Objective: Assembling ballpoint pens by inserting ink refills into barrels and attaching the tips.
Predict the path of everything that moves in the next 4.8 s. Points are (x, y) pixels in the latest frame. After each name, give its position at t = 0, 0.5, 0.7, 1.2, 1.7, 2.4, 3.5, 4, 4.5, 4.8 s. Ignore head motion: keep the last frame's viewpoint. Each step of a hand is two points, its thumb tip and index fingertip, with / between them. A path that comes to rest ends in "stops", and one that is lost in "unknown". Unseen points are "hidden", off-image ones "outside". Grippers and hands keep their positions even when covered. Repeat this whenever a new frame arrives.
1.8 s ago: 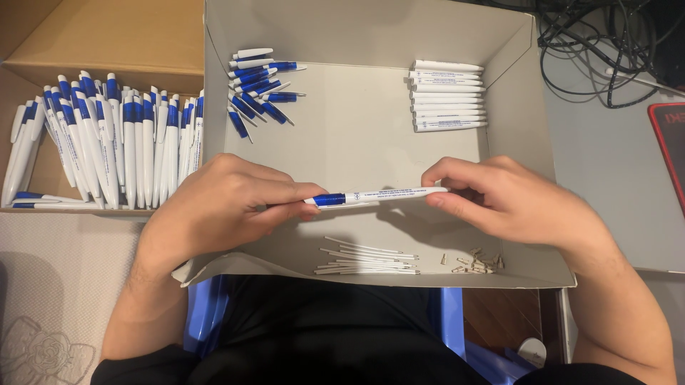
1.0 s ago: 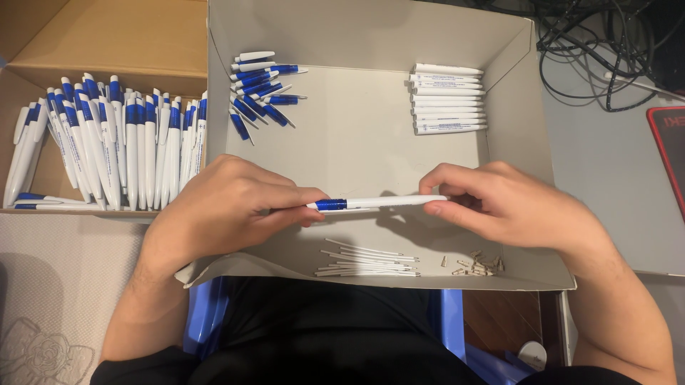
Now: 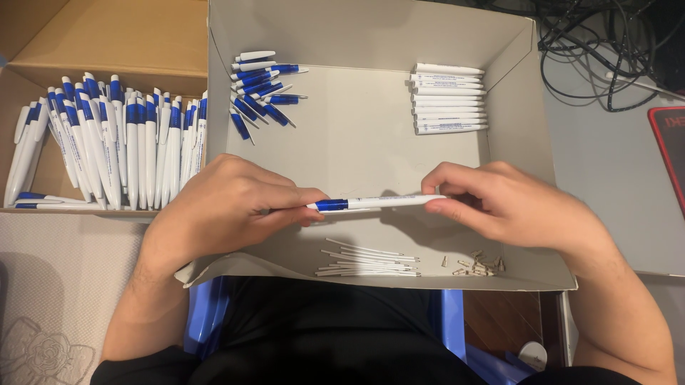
blue pen top with white clip: (331, 204) (331, 205) (330, 206) (330, 206) (331, 206) (333, 208) (335, 208) (336, 198) (326, 169) (319, 160)
white printed pen barrel: (396, 200) (397, 200) (394, 200) (394, 201) (395, 203) (399, 205) (401, 206) (408, 198) (426, 168) (443, 144)
left hand: (313, 214)/(324, 207) (313, 213)/(325, 208) (314, 214)/(325, 206) (314, 216)/(325, 206) (316, 219)/(323, 202) (317, 219)/(326, 204) (315, 219)/(327, 204) (317, 206)/(332, 201) (307, 179)/(324, 155) (300, 164)/(322, 149)
right hand: (433, 208)/(429, 203) (433, 207)/(430, 203) (433, 203)/(421, 201) (434, 202)/(422, 201) (432, 203)/(420, 205) (434, 204)/(426, 211) (431, 211)/(423, 213) (436, 206)/(429, 204) (456, 184)/(449, 184) (471, 164)/(469, 169)

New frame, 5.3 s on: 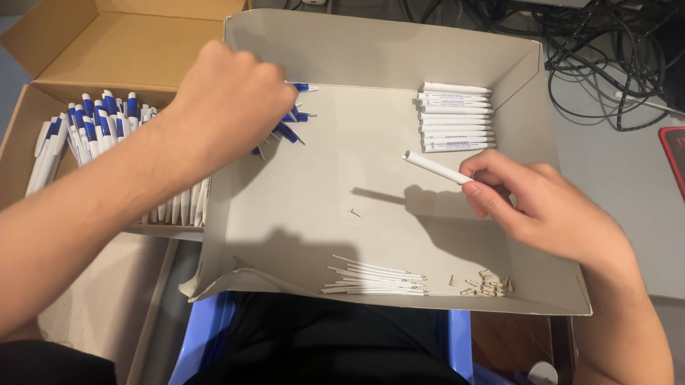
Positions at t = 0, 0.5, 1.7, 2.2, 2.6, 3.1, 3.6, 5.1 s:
white printed pen barrel: (441, 170) (440, 174) (505, 158) (506, 161) (495, 166) (447, 174) (421, 184) (451, 186)
thin white ink refill: hidden hidden hidden hidden hidden hidden (384, 190) (367, 231)
left hand: (226, 104)/(246, 123) (247, 96)/(251, 113) (370, 215)/(374, 233) (480, 270)/(491, 271) (456, 265)/(465, 277) (391, 197)/(398, 190) (377, 200)/(390, 202) (327, 221)/(330, 238)
right hand: (472, 190)/(470, 190) (472, 193)/(470, 195) (529, 177)/(529, 174) (535, 175)/(532, 180) (531, 174)/(527, 170) (480, 170)/(475, 163) (435, 189)/(422, 178) (456, 192)/(443, 184)

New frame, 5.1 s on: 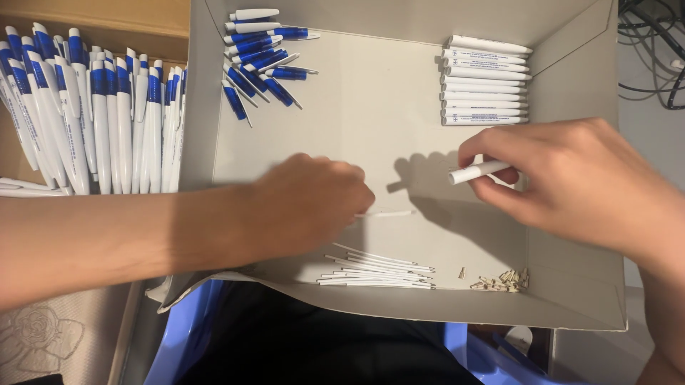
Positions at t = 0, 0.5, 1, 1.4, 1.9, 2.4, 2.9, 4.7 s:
white printed pen barrel: (482, 170) (475, 172) (472, 176) (472, 166) (480, 79) hidden hidden hidden
thin white ink refill: (377, 215) (378, 260) (372, 262) stops
left hand: (331, 201)/(334, 220) (334, 246)/(358, 257) (415, 219)/(423, 181) (377, 163)/(421, 166) (227, 199)/(224, 234) (233, 97)/(234, 88) (152, 99)/(135, 72) (321, 149)/(333, 117)
right hand: (487, 178)/(472, 167) (482, 178)/(466, 169) (469, 188)/(453, 175) (453, 197)/(435, 154) (489, 83)/(470, 84) (481, 85)/(473, 85) (485, 90)/(491, 86) (377, 231)/(362, 41)

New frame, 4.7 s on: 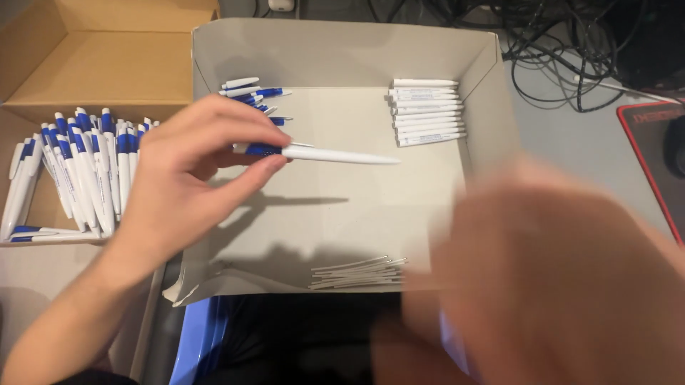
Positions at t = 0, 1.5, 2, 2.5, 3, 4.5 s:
blue pen top with white clip: (260, 150) (322, 207) (323, 209) (322, 205) (320, 212) (311, 208)
white printed pen barrel: (340, 156) (373, 196) (374, 199) (378, 200) (378, 203) (369, 202)
left hand: (281, 164)/(284, 141) (323, 220)/(329, 205) (323, 216)/(295, 231) (317, 218)/(324, 205) (317, 223)/(314, 216) (306, 219)/(317, 214)
right hand: (300, 190)/(275, 93) (399, 195)/(396, 207) (404, 198)/(408, 213) (402, 204)/(403, 217) (403, 205)/(402, 215) (406, 200)/(403, 208)

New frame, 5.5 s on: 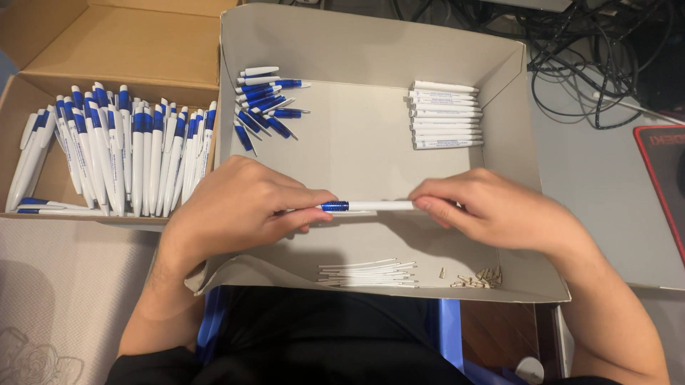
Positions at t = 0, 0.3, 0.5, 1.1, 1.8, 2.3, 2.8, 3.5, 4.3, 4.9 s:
left hand: (327, 217)/(332, 216) (328, 224)/(330, 222) (327, 218)/(332, 214) (326, 220)/(336, 205) (327, 220)/(336, 204) (327, 220)/(339, 204) (327, 220)/(339, 206) (329, 221)/(342, 208) (323, 215)/(326, 200) (331, 223)/(328, 204)
right hand: (421, 208)/(421, 219) (420, 219)/(420, 223) (421, 209)/(413, 215) (424, 207)/(418, 219) (423, 214)/(415, 226) (421, 220)/(408, 223) (421, 222)/(404, 222) (421, 225)/(407, 224) (421, 227)/(415, 221) (421, 225)/(414, 219)

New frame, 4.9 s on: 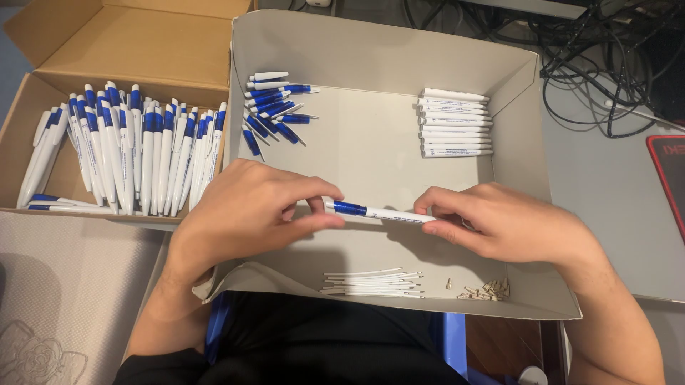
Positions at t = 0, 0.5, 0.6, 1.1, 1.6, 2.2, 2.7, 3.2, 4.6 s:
blue pen top with white clip: (348, 207) (348, 204) (350, 200) (330, 179) (320, 158) (481, 242) (469, 248) (288, 83) (270, 93)
white printed pen barrel: (404, 216) (405, 213) (406, 211) (423, 189) (470, 152) (500, 127) (495, 138) (472, 150) (445, 192)
left hand: (339, 225)/(336, 205) (334, 207)/(329, 210) (334, 204)/(333, 199) (316, 182)/(326, 171) (299, 164)/(318, 154) (468, 246)/(486, 247) (443, 246)/(462, 242) (257, 74)/(255, 84) (395, 193)/(383, 198)
right hand: (429, 229)/(422, 222) (430, 227)/(424, 222) (431, 225)/(425, 222) (449, 208)/(435, 210) (489, 176)/(480, 180) (505, 160)/(497, 157) (503, 170)/(494, 163) (486, 178)/(480, 172) (458, 205)/(449, 193)

